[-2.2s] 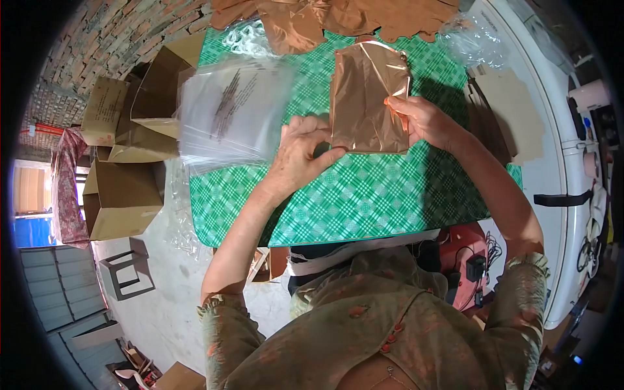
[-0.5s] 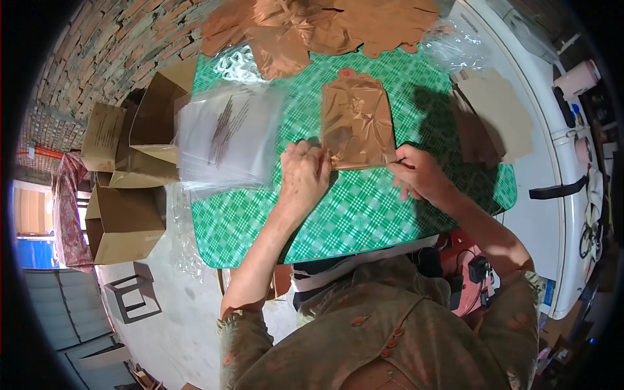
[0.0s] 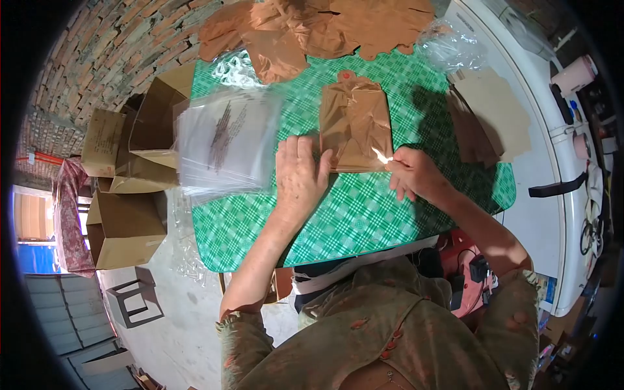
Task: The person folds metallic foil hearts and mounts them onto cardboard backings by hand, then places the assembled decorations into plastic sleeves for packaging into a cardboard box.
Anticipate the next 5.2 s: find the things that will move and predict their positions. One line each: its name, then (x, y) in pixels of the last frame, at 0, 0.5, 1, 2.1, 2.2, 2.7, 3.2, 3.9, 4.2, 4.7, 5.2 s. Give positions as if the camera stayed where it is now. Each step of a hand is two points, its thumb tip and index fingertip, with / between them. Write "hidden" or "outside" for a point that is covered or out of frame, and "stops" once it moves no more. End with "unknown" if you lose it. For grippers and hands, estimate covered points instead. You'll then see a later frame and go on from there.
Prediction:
copper foil balloon: (355, 125) (357, 120) (361, 116) (364, 116) (363, 118) (362, 120) (361, 112) (357, 119) stops
left hand: (324, 154)/(314, 140) (378, 173)/(378, 135) (378, 169)/(376, 132) (378, 168)/(381, 140) (379, 169)/(382, 141) (381, 170)/(382, 142) (374, 172)/(376, 145) (378, 171)/(376, 145) (380, 170)/(383, 141) stops
right hand: (388, 164)/(389, 170) (390, 162)/(388, 171) (403, 143)/(397, 132) (384, 105)/(387, 90) (376, 97)/(380, 85) (373, 91)/(373, 79) (358, 171)/(348, 130) (340, 140)/(318, 122) (339, 103)/(325, 79) (350, 93)/(369, 82) (363, 100)/(374, 85)

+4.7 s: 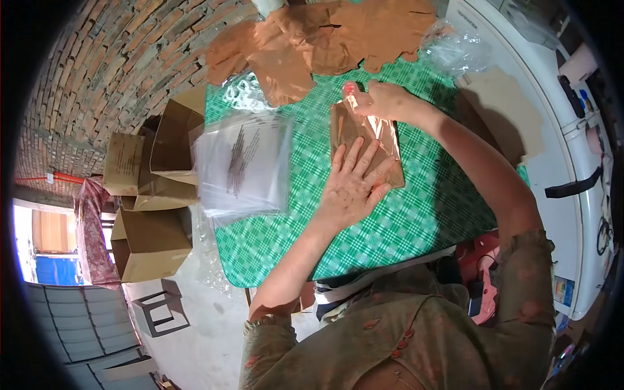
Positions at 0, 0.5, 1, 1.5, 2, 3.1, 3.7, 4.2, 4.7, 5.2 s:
copper foil balloon: (366, 136) (365, 136) (363, 132) (381, 252) (386, 257) (384, 226) stops
left hand: (389, 187)/(392, 157) (388, 186)/(392, 158) (376, 175)/(348, 125) (359, 260)/(367, 251) (372, 274)/(377, 259) (381, 192)/(382, 159) unknown
right hand: (357, 110)/(375, 96) (371, 116)/(382, 98) (377, 115)/(376, 114) (415, 255)/(402, 250) (419, 267)/(409, 258) (416, 236)/(402, 222) (379, 215)/(379, 168) (425, 255)/(419, 211) (418, 252)/(409, 241) (415, 247)/(407, 241)

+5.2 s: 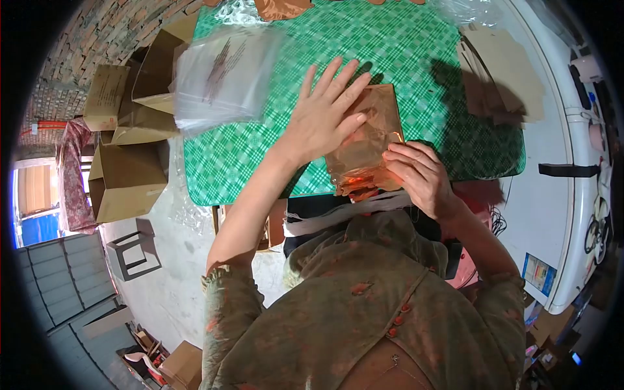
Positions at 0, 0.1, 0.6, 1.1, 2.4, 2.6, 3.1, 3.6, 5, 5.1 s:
copper foil balloon: (366, 142) (366, 142) (361, 142) (362, 141) (360, 127) (359, 127) (359, 123) (360, 124) (357, 123) (365, 123)
left hand: (364, 115)/(367, 75) (348, 143)/(353, 99) (344, 197)/(350, 167) (339, 187)/(345, 165) (337, 151)/(327, 158) (337, 147)/(326, 156) (346, 149)/(333, 138) (378, 169)/(382, 124) (356, 134)/(345, 93) (368, 133)/(355, 88)
right hand: (399, 174)/(391, 163) (397, 173)/(392, 162) (395, 177)/(389, 167) (397, 181)/(392, 165) (396, 150)/(405, 151) (396, 148)/(405, 149) (396, 148)/(403, 150) (396, 146)/(403, 149) (350, 187)/(368, 126) (350, 187)/(369, 130)

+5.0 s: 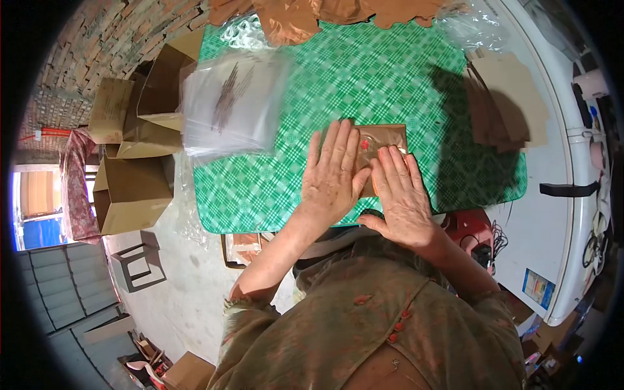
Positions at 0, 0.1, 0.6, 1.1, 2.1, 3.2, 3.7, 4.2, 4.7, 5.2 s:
copper foil balloon: (367, 159) (374, 159) (376, 159) (378, 160) (374, 199) stops
cardboard backing card: hidden hidden hidden hidden (513, 100) (513, 100) (513, 92) (511, 92) (506, 87) (510, 95)
left hand: (365, 169)/(355, 129) (377, 170)/(366, 126) (379, 167)/(374, 128) (378, 167)/(374, 130) (377, 218)/(381, 176) (351, 228)/(372, 212) stops
right hand: (359, 220)/(377, 161) (359, 220)/(378, 165) (374, 195)/(387, 149) (373, 179)/(393, 130) (398, 223)/(389, 212) (480, 88)/(501, 59) (495, 79)/(503, 67) (490, 84)/(501, 80) (510, 80)/(509, 86) (512, 79)/(515, 79)

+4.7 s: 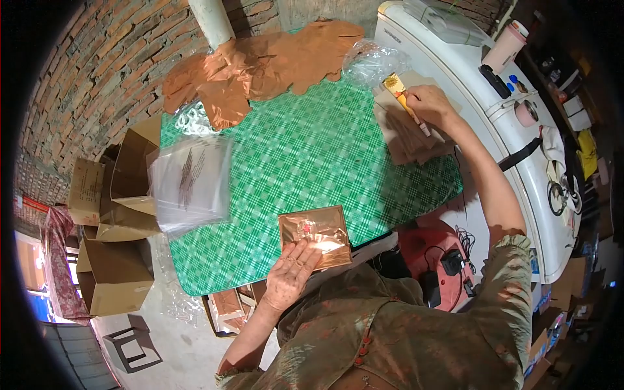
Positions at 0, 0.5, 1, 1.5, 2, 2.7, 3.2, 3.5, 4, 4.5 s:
copper foil balloon: (315, 239) (315, 240) (322, 272) (309, 277) (289, 267) (286, 264) (290, 272) (309, 283) (316, 274) (330, 264)
cardboard backing card: (412, 105) (405, 112) (315, 181) (305, 189) stops
white ribbon coil: hidden hidden hidden hidden hidden (219, 127) (218, 114) (270, 128) (304, 184) (306, 184)
left hand: (306, 266)/(317, 250) (307, 267)/(317, 250) (309, 299)/(321, 282) (303, 303)/(305, 284) (274, 293)/(280, 275) (272, 291)/(281, 274) (278, 294)/(286, 282) (291, 299)/(297, 286) (292, 280)/(300, 278) (309, 264)/(317, 267)
right hand: (409, 98)/(412, 103) (398, 99)/(399, 97) (295, 214)/(287, 204) (238, 147)/(239, 144) (246, 99)/(245, 99) (223, 125)/(219, 126) (219, 109)/(222, 108) (269, 119)/(270, 119) (315, 180)/(308, 180) (316, 179)/(297, 180)

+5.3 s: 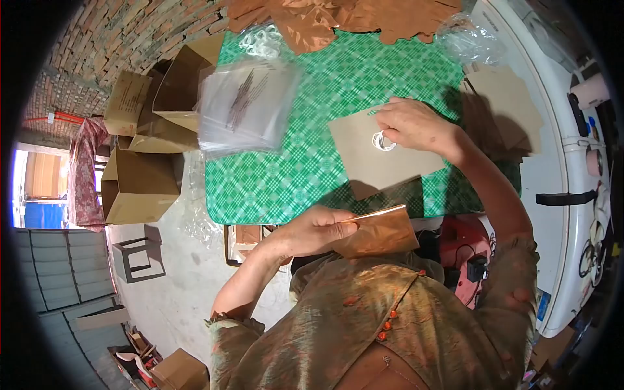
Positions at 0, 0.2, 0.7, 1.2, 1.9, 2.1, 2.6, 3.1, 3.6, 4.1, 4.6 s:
copper foil balloon: (376, 232) (379, 221) (394, 161) (398, 143) (396, 143) (394, 145) (393, 142) (392, 143) (392, 145) (379, 151) (375, 151)
left hand: (355, 228)/(360, 232) (361, 217)/(364, 220) (377, 136)/(385, 137) (364, 120)/(371, 124) (367, 123)/(370, 123) (351, 135)/(347, 123) (406, 168)/(401, 131) (407, 169)/(403, 132) (405, 168)/(399, 129) (369, 155)/(372, 124) (346, 159)/(349, 134)
right hand: (389, 132)/(389, 128) (394, 127)/(391, 122) (405, 124)/(402, 128) (412, 101)/(410, 115) (406, 105)/(410, 111) (405, 104)/(411, 112) (407, 105)/(408, 112) (401, 108)/(414, 117) (383, 136)/(384, 110) (376, 149)/(378, 110) (375, 151)/(374, 114)

